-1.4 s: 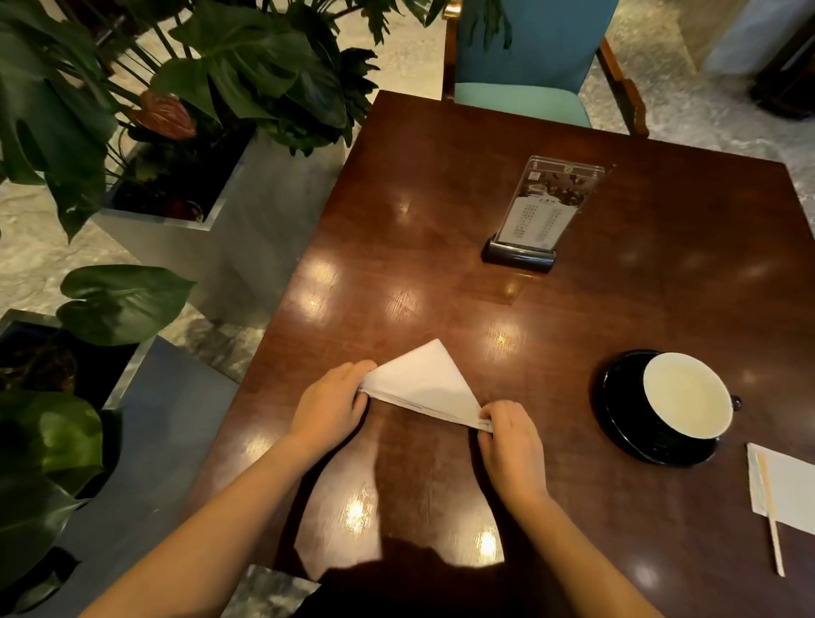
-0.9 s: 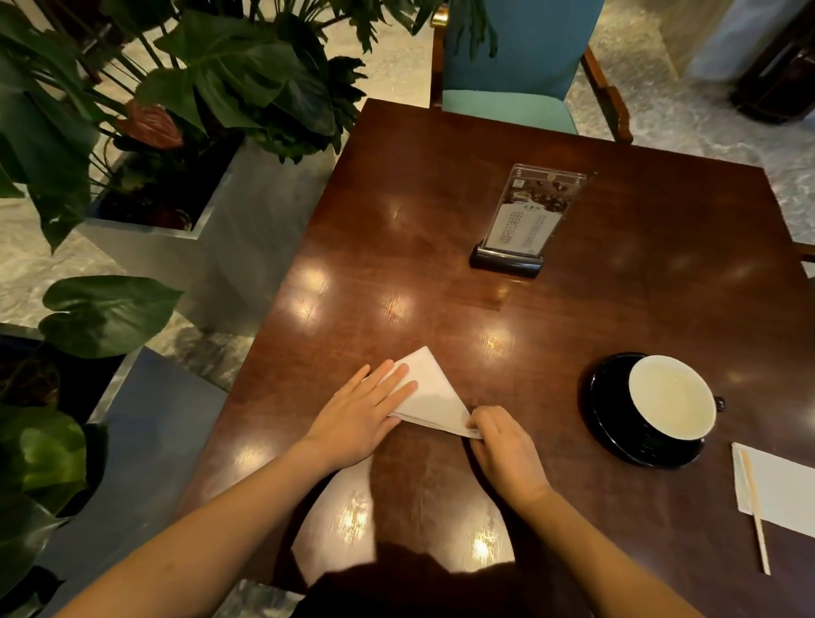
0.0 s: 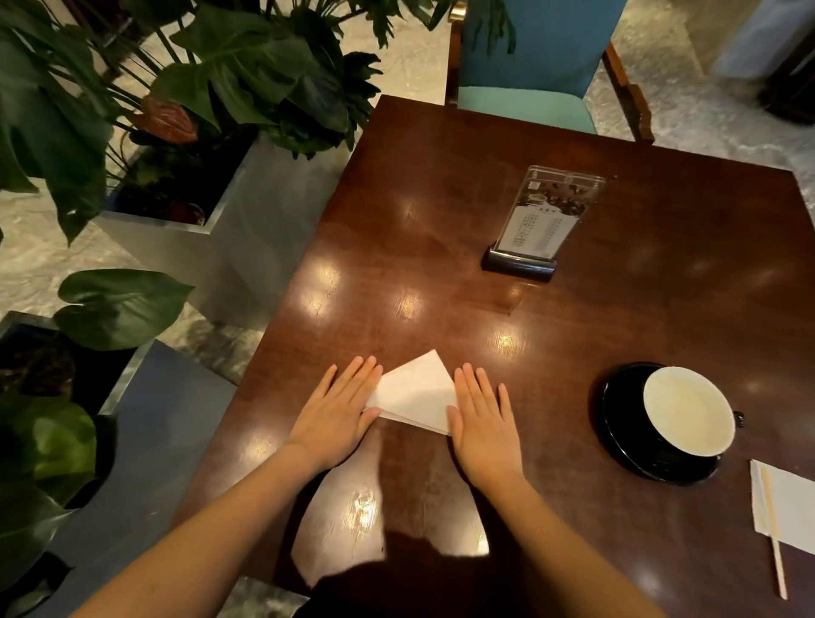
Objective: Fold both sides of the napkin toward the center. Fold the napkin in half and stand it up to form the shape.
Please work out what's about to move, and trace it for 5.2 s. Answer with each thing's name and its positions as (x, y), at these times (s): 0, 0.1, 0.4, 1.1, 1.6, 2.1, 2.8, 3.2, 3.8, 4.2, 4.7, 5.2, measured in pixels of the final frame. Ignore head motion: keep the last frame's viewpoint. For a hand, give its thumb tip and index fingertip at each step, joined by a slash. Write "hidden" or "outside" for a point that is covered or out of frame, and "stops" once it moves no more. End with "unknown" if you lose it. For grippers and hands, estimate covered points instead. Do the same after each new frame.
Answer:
white folded triangular napkin: (418, 392) (416, 393) (427, 395) (424, 390) (426, 392) (430, 391) (423, 409) (416, 419) (434, 414) (448, 417) (431, 439) (465, 423)
left hand: (378, 402)/(372, 370) (375, 402)/(369, 368) (426, 446)/(432, 384) (451, 374)/(456, 365) (453, 371)/(460, 363) (470, 423)/(468, 407) (464, 455)/(473, 424) (457, 405)/(446, 370) (406, 407)/(394, 375) (444, 400)/(425, 403) (420, 402)/(401, 414) (434, 458)/(418, 491)
right hand: (457, 401)/(463, 376) (464, 407)/(469, 380) (477, 452)/(491, 426) (478, 433)/(477, 419) (485, 434)/(475, 421) (493, 436)/(487, 433) (484, 445)/(470, 409) (476, 450)/(472, 411) (476, 445)/(472, 411) (472, 431)/(481, 384) (469, 458)/(467, 470) (517, 409)/(532, 437)

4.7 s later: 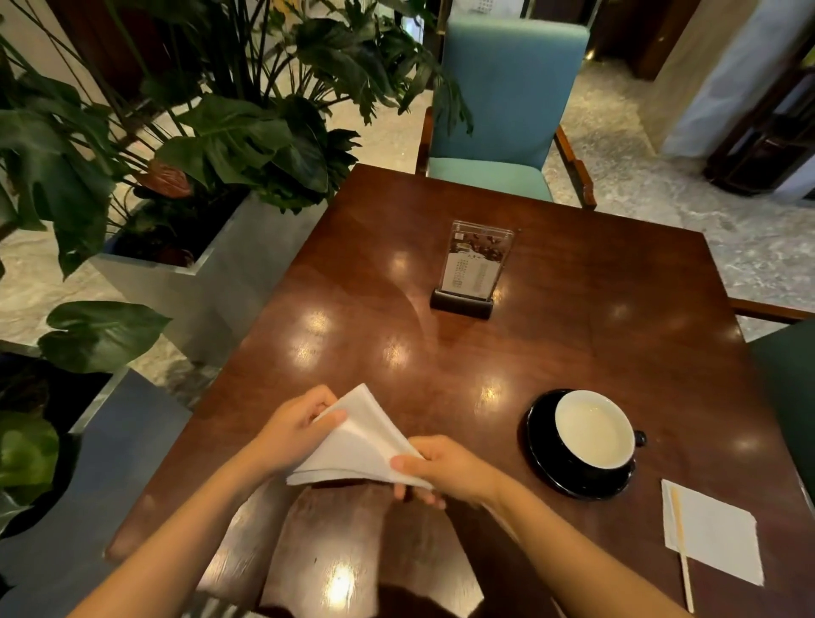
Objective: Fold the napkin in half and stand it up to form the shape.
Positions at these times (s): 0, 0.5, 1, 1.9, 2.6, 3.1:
white folded triangular napkin: (358, 445) (387, 429) (409, 426) (450, 411) (453, 418) (458, 415)
left hand: (350, 412)/(334, 423) (354, 457)/(340, 490) (374, 448)/(360, 476) (446, 465)/(439, 449) (442, 484)/(441, 476) (443, 482)/(443, 482)
right hand: (389, 461)/(388, 474) (435, 419)/(446, 444) (451, 417)/(469, 428) (474, 372)/(468, 371) (431, 365)/(444, 354) (459, 366)/(458, 366)

